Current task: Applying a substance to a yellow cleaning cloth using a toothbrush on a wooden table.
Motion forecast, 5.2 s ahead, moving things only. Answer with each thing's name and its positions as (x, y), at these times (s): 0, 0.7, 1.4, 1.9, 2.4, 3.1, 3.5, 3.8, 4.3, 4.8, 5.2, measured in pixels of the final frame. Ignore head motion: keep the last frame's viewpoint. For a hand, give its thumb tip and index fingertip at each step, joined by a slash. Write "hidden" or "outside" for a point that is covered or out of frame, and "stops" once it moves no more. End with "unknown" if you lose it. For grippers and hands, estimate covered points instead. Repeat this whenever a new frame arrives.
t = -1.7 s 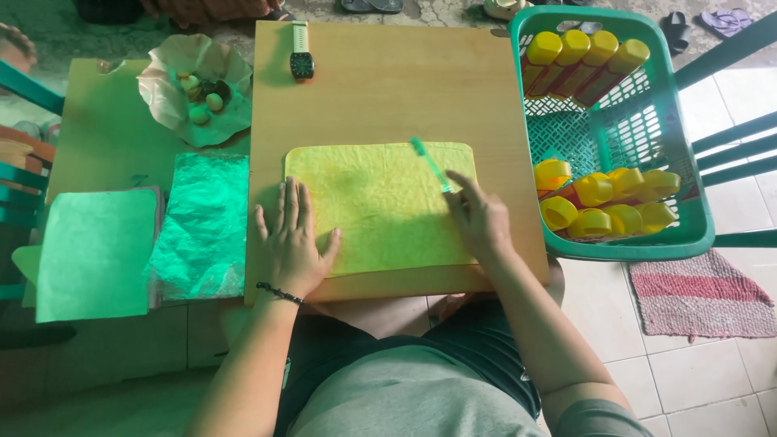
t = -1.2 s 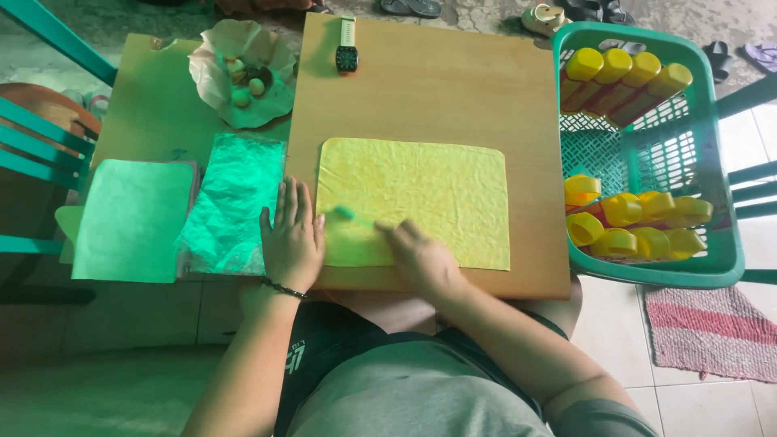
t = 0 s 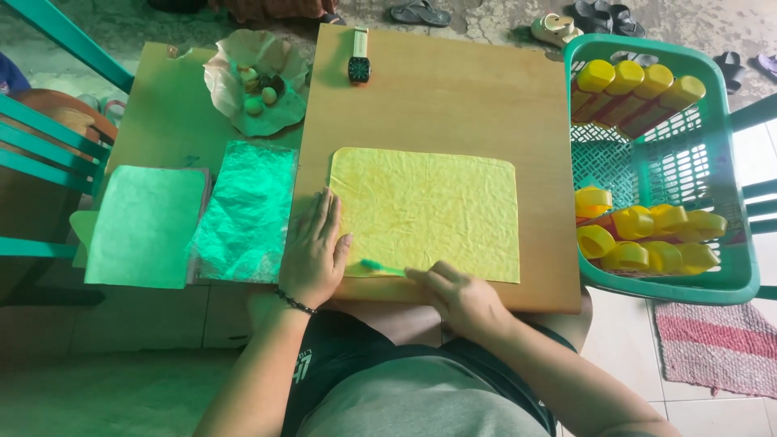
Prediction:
green toothbrush: (398, 272) (427, 236) (410, 244) (413, 189) (403, 160) (380, 170) (374, 190) (387, 139) (375, 185) (511, 190) (390, 195)
left hand: (351, 233)/(339, 197) (373, 248)/(340, 197) (390, 273)/(333, 195) (390, 275)/(331, 195) (389, 277)/(325, 194) (388, 278)/(316, 190) (388, 280)/(316, 190) (387, 278)/(323, 190) (360, 183)/(351, 148) stops
right hand: (427, 283)/(422, 274) (447, 270)/(444, 261) (431, 244)/(428, 235) (434, 190)/(432, 182) (414, 172)/(417, 168) (396, 172)/(400, 167) (385, 194)/(391, 191) (401, 159)/(403, 156) (386, 201)/(375, 176) (500, 207)/(501, 179) (403, 219)/(391, 195)

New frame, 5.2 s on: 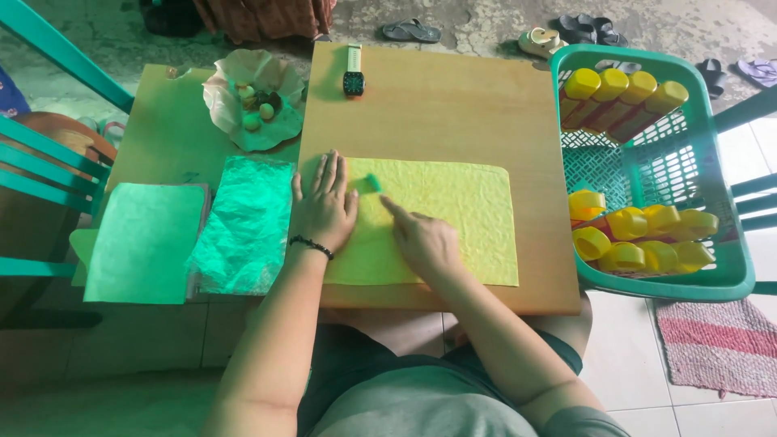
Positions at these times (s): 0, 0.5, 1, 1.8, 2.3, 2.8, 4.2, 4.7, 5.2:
green toothbrush: (386, 203) (427, 198) (436, 189) (415, 208) (426, 214) (500, 224) (391, 251) (487, 239) (481, 255)
right hand: (400, 226)/(387, 203) (439, 219)/(434, 188) (439, 214)/(431, 187) (421, 234)/(409, 206) (440, 236)/(434, 207) (494, 250)/(487, 221) (408, 278)/(393, 257) (494, 266)/(490, 237) (484, 281)/(474, 258)

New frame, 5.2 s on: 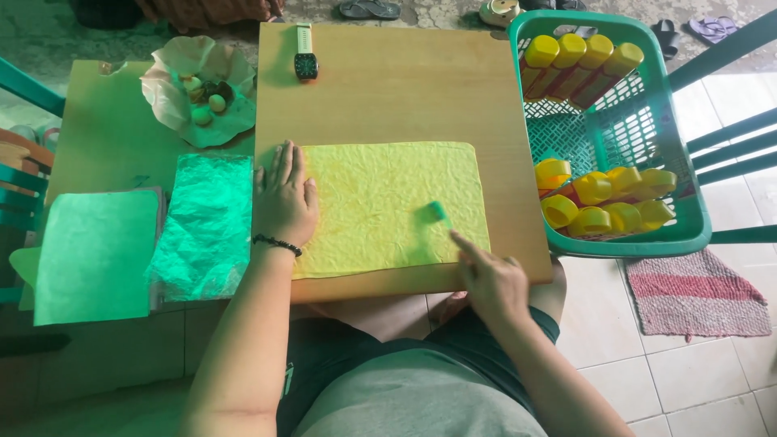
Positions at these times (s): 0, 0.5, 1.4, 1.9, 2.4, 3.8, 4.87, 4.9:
green toothbrush: (453, 233) (399, 225) (394, 196) (410, 197) (418, 257) (452, 223) (482, 253) (485, 256)
left hand: (313, 181)/(301, 151) (311, 178)/(303, 148) (335, 181)/(306, 147) (333, 181)/(306, 145) unknown
right hand: (458, 259)/(446, 237) (427, 237)/(420, 218) (411, 209)/(408, 199) (423, 218)/(422, 211) (434, 252)/(432, 247) (464, 235)/(464, 233) (499, 246)/(500, 246) (500, 250)/(500, 251)

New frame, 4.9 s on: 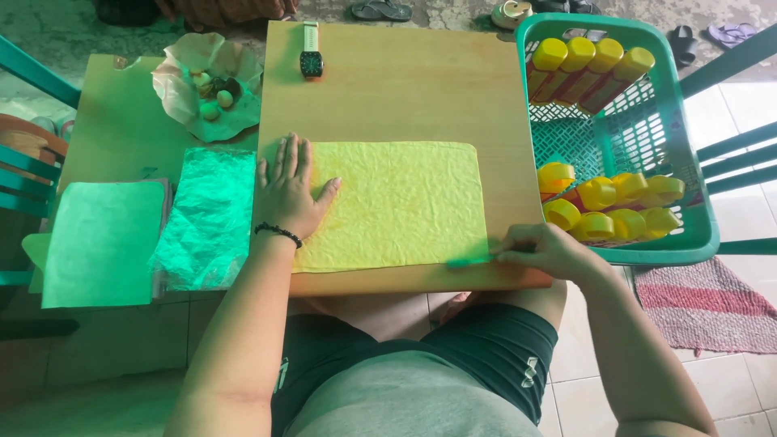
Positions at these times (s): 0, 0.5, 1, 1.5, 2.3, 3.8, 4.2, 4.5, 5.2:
green toothbrush: (483, 259) (355, 176) (429, 169) (351, 188) (369, 208) (452, 212) (400, 229) (484, 221) (482, 232)
right hand: (499, 253)/(499, 254) (367, 198)/(356, 174) (430, 194)/(424, 166) (369, 207)/(358, 184) (390, 230)/(380, 202) (459, 243)/(454, 209) (413, 262)/(398, 237) (485, 253)/(476, 223) (484, 265)/(473, 235)

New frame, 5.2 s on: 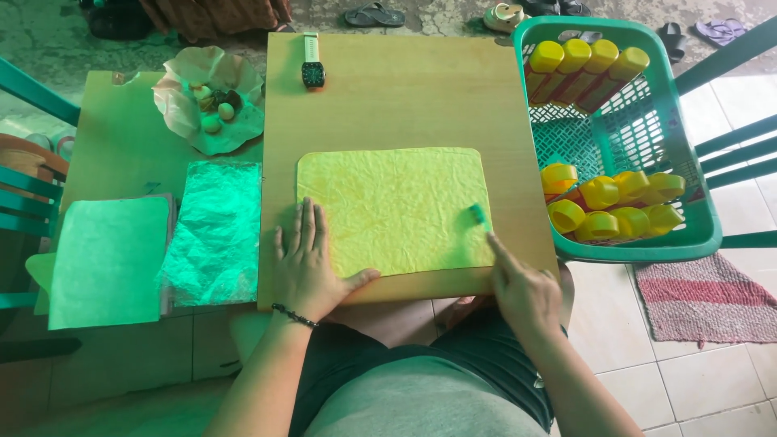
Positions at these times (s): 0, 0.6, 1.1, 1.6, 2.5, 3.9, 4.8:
green toothbrush: (490, 235) (443, 255) (423, 271) (516, 270) (408, 159) (355, 160) (446, 177)
right hand: (493, 268)/(482, 239) (456, 287)/(442, 263) (448, 302)/(437, 273) (516, 303)/(514, 272) (422, 171)/(422, 165) (371, 172)/(369, 166) (454, 199)/(450, 172)

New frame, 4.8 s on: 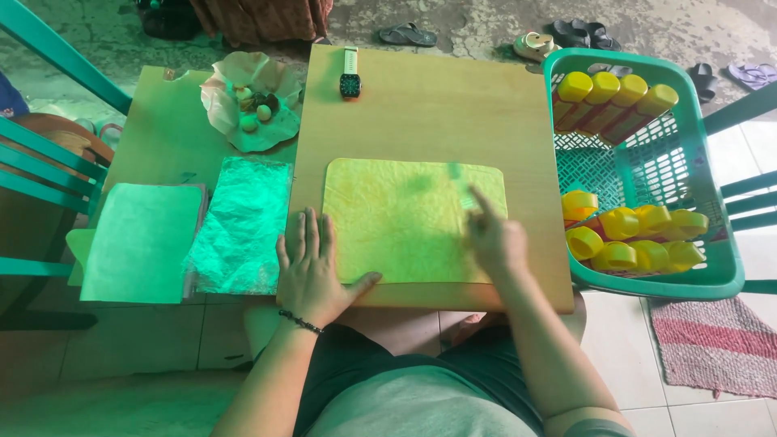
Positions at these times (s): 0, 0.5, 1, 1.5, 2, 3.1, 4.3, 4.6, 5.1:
green toothbrush: (467, 194) (484, 203) (374, 264) (510, 211) (434, 249) (533, 248) (500, 288) (536, 260) (434, 204)
right hand: (473, 216)/(472, 190) (483, 228)/(476, 203) (400, 280)/(385, 262) (506, 236)/(503, 212) (447, 275)/(433, 257) (525, 276)/(520, 249) (509, 319)/(501, 294) (535, 296)/(534, 265) (449, 218)/(446, 212)

